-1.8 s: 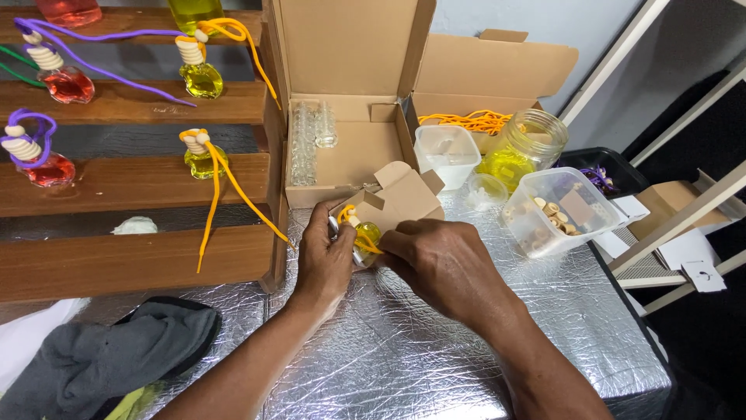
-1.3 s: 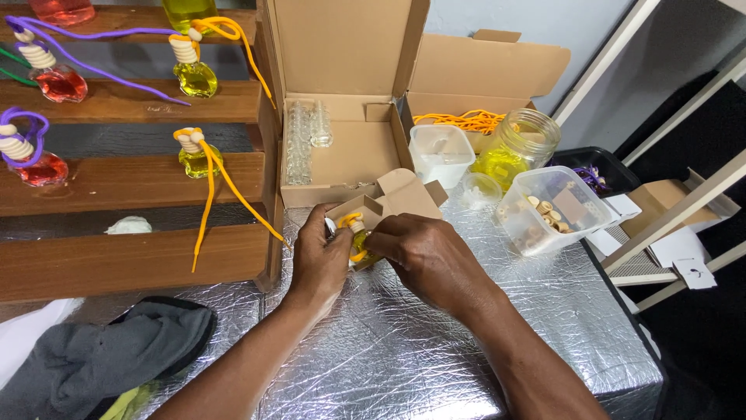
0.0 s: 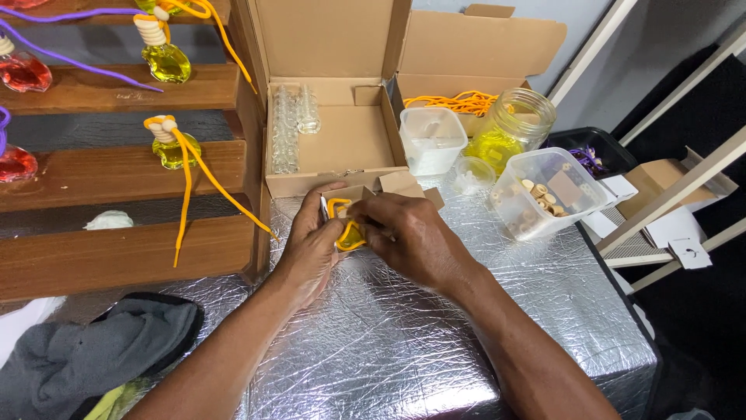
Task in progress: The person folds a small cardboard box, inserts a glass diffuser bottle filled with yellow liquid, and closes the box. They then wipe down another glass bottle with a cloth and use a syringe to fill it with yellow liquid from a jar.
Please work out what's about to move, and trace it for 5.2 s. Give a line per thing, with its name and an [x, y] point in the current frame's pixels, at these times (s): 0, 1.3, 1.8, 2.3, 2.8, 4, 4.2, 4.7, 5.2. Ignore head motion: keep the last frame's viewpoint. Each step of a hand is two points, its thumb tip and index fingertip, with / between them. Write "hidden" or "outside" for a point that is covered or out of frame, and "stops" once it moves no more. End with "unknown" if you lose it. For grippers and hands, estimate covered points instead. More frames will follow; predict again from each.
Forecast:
yellow diffuser bottle with orange cord: [349, 230] [348, 228] [343, 223] [336, 220] [333, 220] [346, 218] [346, 216] [347, 219] [342, 221]
left hand: [347, 229]/[345, 184] [348, 228]/[346, 186] [336, 221]/[334, 187] [328, 215]/[324, 180] [327, 216]/[321, 187] [341, 225]/[337, 196] stops
right hand: [366, 229]/[351, 217] [358, 245]/[354, 230] [368, 237]/[369, 233] [361, 250]/[359, 243] [338, 262]/[342, 258] [343, 261]/[345, 246] [340, 251]/[347, 249] [342, 254]/[345, 250] [335, 253]/[343, 254]

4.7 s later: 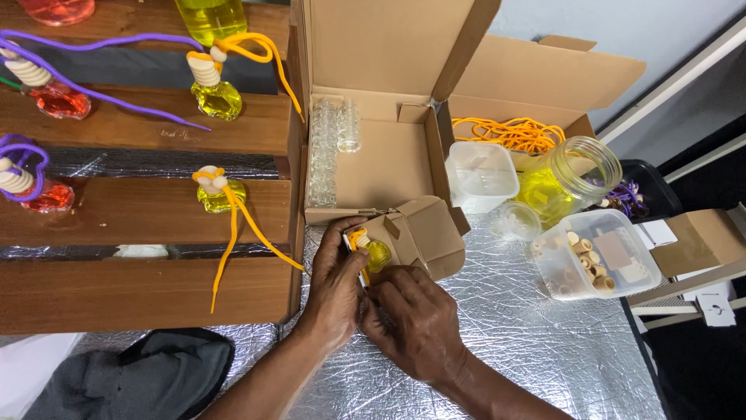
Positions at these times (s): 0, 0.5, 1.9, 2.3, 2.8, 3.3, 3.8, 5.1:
small folding cardboard box: [400, 239] [391, 245] [391, 255] [392, 258] [395, 261] [394, 263] [395, 262] [407, 306]
yellow diffuser bottle with orange cord: [374, 253] [369, 257] [369, 262] [367, 263] [368, 264] [369, 267] [369, 267] [479, 284]
left hand: [369, 255]/[366, 222] [362, 258]/[361, 224] [358, 261]/[362, 231] [359, 260]/[362, 230] [359, 258]/[364, 233] [359, 263]/[362, 235] [358, 261]/[360, 235] [382, 270]/[387, 242]
right hand: [366, 299]/[369, 294] [358, 299]/[367, 301] [353, 323]/[354, 302] [347, 321]/[350, 306] [346, 319]/[358, 297] [350, 327]/[347, 306] [353, 317]/[357, 317] [502, 232]/[486, 230]

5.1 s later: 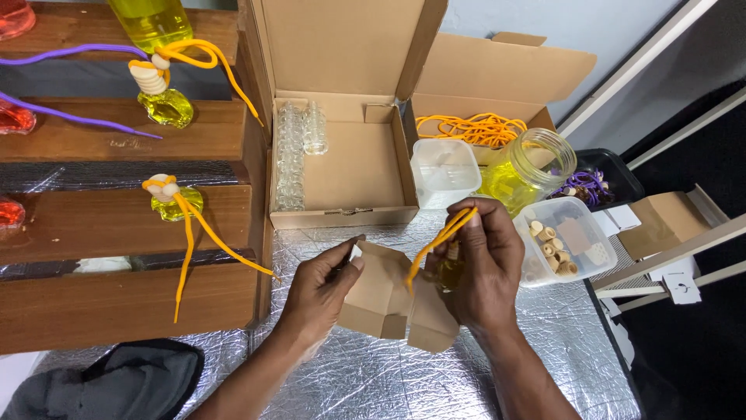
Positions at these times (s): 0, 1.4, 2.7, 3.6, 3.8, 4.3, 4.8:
small folding cardboard box: [387, 295] [381, 307] [374, 307] [368, 315] [368, 316] [365, 320] [374, 318]
yellow diffuser bottle with orange cord: [451, 266] hidden hidden [469, 267] stops
left hand: [361, 261]/[365, 234] [350, 260]/[347, 236] [341, 260]/[341, 227] [336, 259]/[346, 261] [335, 262]/[328, 290] [339, 265]/[344, 279] [351, 268]/[360, 237]
right hand: [469, 214]/[454, 214] [403, 245]/[396, 237] [403, 246]/[385, 243] [400, 253]/[372, 253] [395, 254]/[370, 252] [378, 276]/[373, 246] [383, 285]/[377, 257]

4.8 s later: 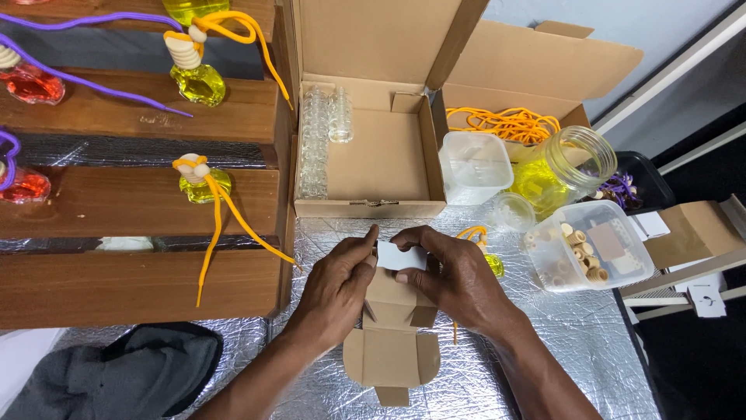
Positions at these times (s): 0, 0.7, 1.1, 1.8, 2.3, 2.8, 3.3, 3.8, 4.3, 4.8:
small folding cardboard box: [392, 308] [390, 318] [396, 300] [398, 304] [390, 304] [396, 313] [404, 313] [401, 296] [412, 307] [391, 265]
left hand: [371, 256]/[380, 225] [376, 262]/[381, 252] [364, 249]/[370, 237] [370, 251]/[372, 234] [351, 235]/[365, 238] [377, 251]/[373, 249] [389, 269]/[394, 217] [374, 258]/[382, 244] [368, 262]/[385, 247] [337, 243]/[343, 225]
right hand: [402, 276]/[398, 247] [403, 265]/[395, 236] [430, 229]/[418, 235] [410, 251]/[423, 193] [416, 314]/[394, 212] [393, 289]/[385, 225] [395, 292]/[389, 251] [411, 331]/[394, 250] [411, 293]/[411, 243] [465, 247]/[489, 233]

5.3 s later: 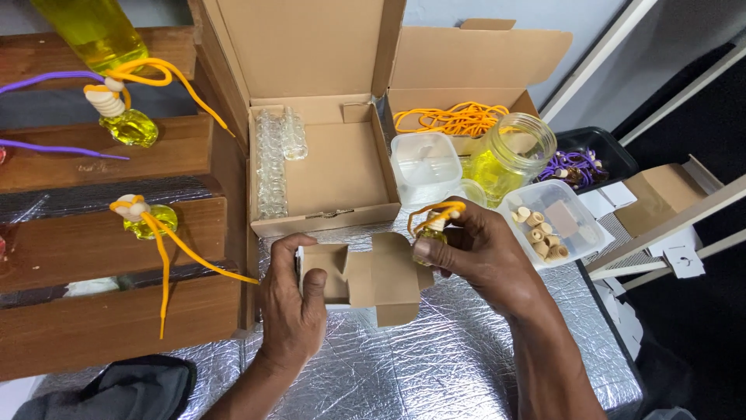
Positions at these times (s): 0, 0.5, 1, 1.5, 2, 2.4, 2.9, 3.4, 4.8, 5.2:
small folding cardboard box: [356, 278] [377, 313] [377, 334] [384, 331] [379, 336] [376, 339] [373, 339] [372, 336] [373, 328] [371, 341]
yellow diffuser bottle with orange cord: [430, 240] [361, 283] [355, 305] [357, 306] [346, 301] [342, 305] [339, 305] [336, 298] [343, 297] [341, 294]
left hand: [312, 274]/[313, 244] [340, 302]/[345, 256] [343, 306]/[356, 263] [341, 293]/[369, 271] [319, 280]/[367, 272] [332, 285]/[363, 270] [337, 276]/[365, 276] [331, 268]/[359, 266] [330, 274]/[359, 266] [340, 272]/[362, 267]
right hand: [416, 246]/[418, 231] [369, 280]/[374, 273] [351, 298]/[342, 279] [370, 271]/[377, 271] [380, 284]/[361, 285] [371, 303]/[349, 285] [364, 307]/[343, 291] [373, 304]/[350, 303] [376, 280]/[376, 267] [355, 313]/[339, 324]

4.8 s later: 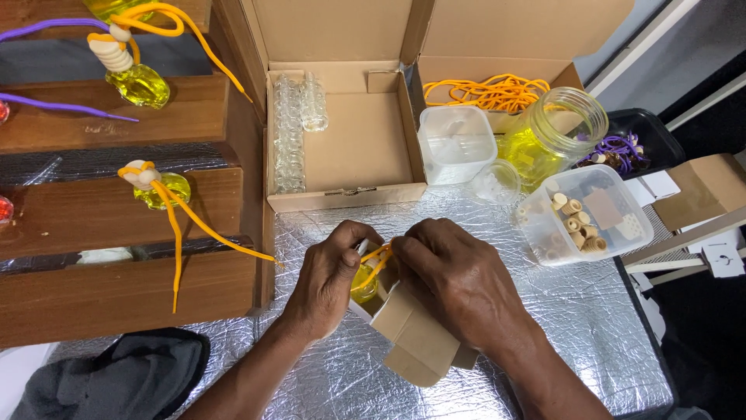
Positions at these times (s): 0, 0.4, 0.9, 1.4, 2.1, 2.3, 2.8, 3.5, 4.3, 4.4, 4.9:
small folding cardboard box: [393, 313] [390, 326] [391, 325] [392, 315] [397, 312] [397, 324] [397, 321] [401, 317] [375, 258] [374, 261] [349, 276]
yellow diffuser bottle with orange cord: [365, 281] [365, 278] [369, 285] [365, 278] [370, 286] [371, 298] [373, 296] [378, 286] [345, 258] [345, 260] hidden
left hand: [351, 255]/[379, 247] [361, 252]/[382, 248] [363, 251]/[380, 247] [368, 247]/[378, 240] [385, 260]/[381, 243] [384, 274]/[385, 249] [391, 274]/[388, 257] [395, 269]/[387, 248] [336, 236]/[334, 224] [334, 237]/[330, 223] [339, 260]/[336, 232]
right hand: [397, 263]/[398, 249] [375, 297]/[358, 307] [366, 297]/[371, 268] [387, 277]/[389, 288] [390, 274]/[363, 257] [370, 295]/[345, 272] [373, 279]/[359, 262] [394, 261]/[396, 262] [417, 239]/[395, 249] [399, 265]/[367, 232] [337, 344]/[345, 220]

